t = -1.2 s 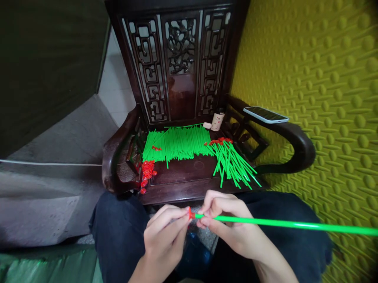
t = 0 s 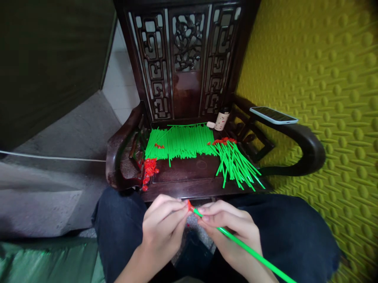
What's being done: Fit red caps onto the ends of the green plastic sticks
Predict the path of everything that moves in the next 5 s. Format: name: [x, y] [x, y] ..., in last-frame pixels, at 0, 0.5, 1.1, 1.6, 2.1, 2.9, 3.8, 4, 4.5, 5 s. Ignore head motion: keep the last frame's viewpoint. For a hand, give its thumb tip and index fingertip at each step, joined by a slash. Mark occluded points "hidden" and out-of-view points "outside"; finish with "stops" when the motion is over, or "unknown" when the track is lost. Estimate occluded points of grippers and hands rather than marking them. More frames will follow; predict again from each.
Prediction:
green plastic stick: [243, 246] [232, 243] [227, 244] [212, 241] [181, 231] [239, 160] hidden hidden hidden hidden
red cap: [190, 206] [187, 202] [185, 204] [177, 199] [169, 189] hidden hidden hidden hidden hidden
left hand: [186, 211]/[194, 210] [186, 208]/[188, 202] [186, 210]/[190, 207] [179, 204]/[178, 198] [168, 193]/[168, 187] [168, 193]/[167, 186] [168, 191]/[169, 186] [168, 191]/[169, 186] [172, 172]/[171, 165] [168, 168]/[170, 168]
right hand: [202, 220]/[203, 227] [200, 220]/[201, 218] [200, 220]/[202, 227] [192, 229]/[195, 204] [195, 279]/[189, 269] [234, 155]/[234, 153] [224, 168]/[223, 164] [225, 168]/[225, 166] [224, 168]/[224, 166] [210, 175]/[213, 176]

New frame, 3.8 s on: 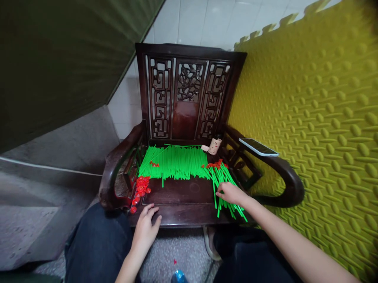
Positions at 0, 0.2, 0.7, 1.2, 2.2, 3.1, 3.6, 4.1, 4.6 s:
green plastic stick: [163, 171] [163, 171] [163, 171] [162, 172] [203, 200] [214, 200] [201, 187] [193, 183] [190, 191]
red cap: hidden hidden hidden hidden hidden [165, 210] [182, 211] stops
left hand: [158, 215]/[159, 208] [158, 214]/[159, 209] [164, 193]/[164, 185] [161, 188]/[163, 188] [163, 220]/[162, 216] [164, 211]/[167, 205] [182, 214]/[185, 205] [182, 214]/[184, 210] [181, 215]/[183, 214]
right hand: [217, 193]/[216, 189] [218, 194]/[217, 191] [217, 194]/[217, 191] [203, 200]/[206, 201] [176, 218]/[175, 223] [186, 212]/[182, 212] [184, 203]/[182, 202] [180, 204]/[179, 202] [179, 209]/[179, 207]

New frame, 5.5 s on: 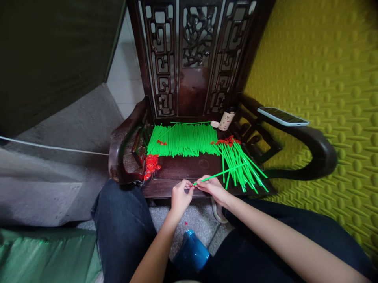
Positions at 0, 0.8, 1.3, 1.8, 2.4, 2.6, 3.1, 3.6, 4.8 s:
green plastic stick: [219, 175] [207, 164] [199, 160] [203, 169] [199, 169] [202, 167] [195, 171] [198, 172] [192, 177]
right hand: [195, 180]/[193, 180] [191, 178]/[191, 177] [189, 178]/[189, 175] [190, 182]/[190, 181] [191, 168]/[191, 173] [186, 170]/[184, 171] [184, 172]/[183, 169] [186, 172]/[185, 169] [192, 184]/[192, 182]

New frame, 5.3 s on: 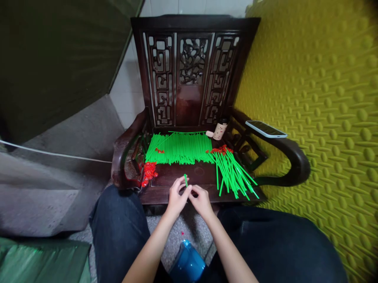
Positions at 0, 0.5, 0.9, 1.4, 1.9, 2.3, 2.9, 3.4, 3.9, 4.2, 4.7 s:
green plastic stick: [187, 183] [201, 178] [200, 180] [193, 176] [234, 177] [246, 202] [274, 231] [281, 218] [244, 209] [247, 196] [245, 190]
red cap: hidden hidden hidden hidden [202, 184] [197, 196] [199, 217] [196, 223] [198, 216] [196, 212] [197, 219]
left hand: [190, 186]/[189, 178] [199, 182]/[198, 190] [199, 184]/[197, 191] [196, 183]/[198, 181] [186, 192]/[188, 189] [194, 196]/[196, 190] [201, 213]/[198, 212] [198, 220]/[194, 217] [198, 213]/[197, 214] [196, 209]/[194, 207] [200, 218]/[196, 215]
right hand: [186, 190]/[186, 189] [188, 191]/[189, 186] [188, 191]/[189, 186] [187, 190]/[187, 187] [203, 181]/[200, 183] [204, 196]/[203, 195] [210, 219]/[218, 221] [205, 224]/[214, 229] [207, 214]/[213, 214] [214, 206]/[210, 196] [209, 207]/[211, 207]

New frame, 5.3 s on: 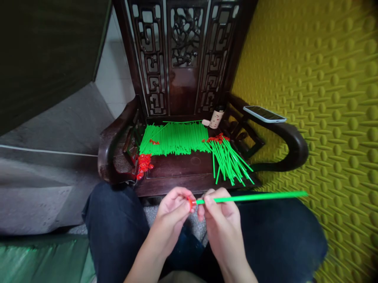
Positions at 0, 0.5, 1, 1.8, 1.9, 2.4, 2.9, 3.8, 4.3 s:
green plastic stick: [252, 197] [236, 178] [289, 197] [237, 176] [236, 176] [236, 175] [249, 179] [198, 195] [239, 148]
red cap: [192, 203] [194, 210] [191, 204] [192, 201] [191, 202] [194, 204] [192, 199] [158, 179] [225, 126]
left hand: [192, 202]/[190, 196] [195, 209]/[192, 206] [194, 201]/[190, 202] [193, 200]/[191, 196] [193, 201]/[191, 197] [196, 203]/[192, 199] [194, 198]/[189, 196] [155, 180]/[156, 178] [163, 178]/[170, 174]
right hand: [205, 196]/[210, 208] [207, 194]/[210, 191] [207, 196]/[213, 200] [209, 187]/[211, 185] [209, 187]/[211, 185] [209, 186]/[212, 187] [213, 186]/[215, 185] [224, 210]/[219, 206] [247, 161]/[246, 162]

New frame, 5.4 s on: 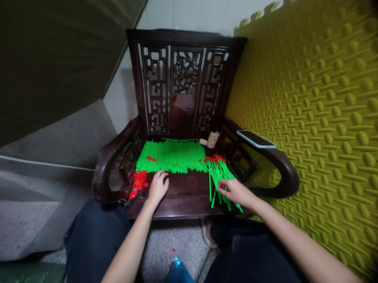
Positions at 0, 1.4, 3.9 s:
green plastic stick: hidden [173, 202] [200, 207]
left hand: [167, 179]/[169, 175] [181, 244]/[180, 246] [171, 212]/[170, 205]
right hand: [217, 188]/[219, 191] [176, 237]/[177, 234] [189, 224]/[189, 223]

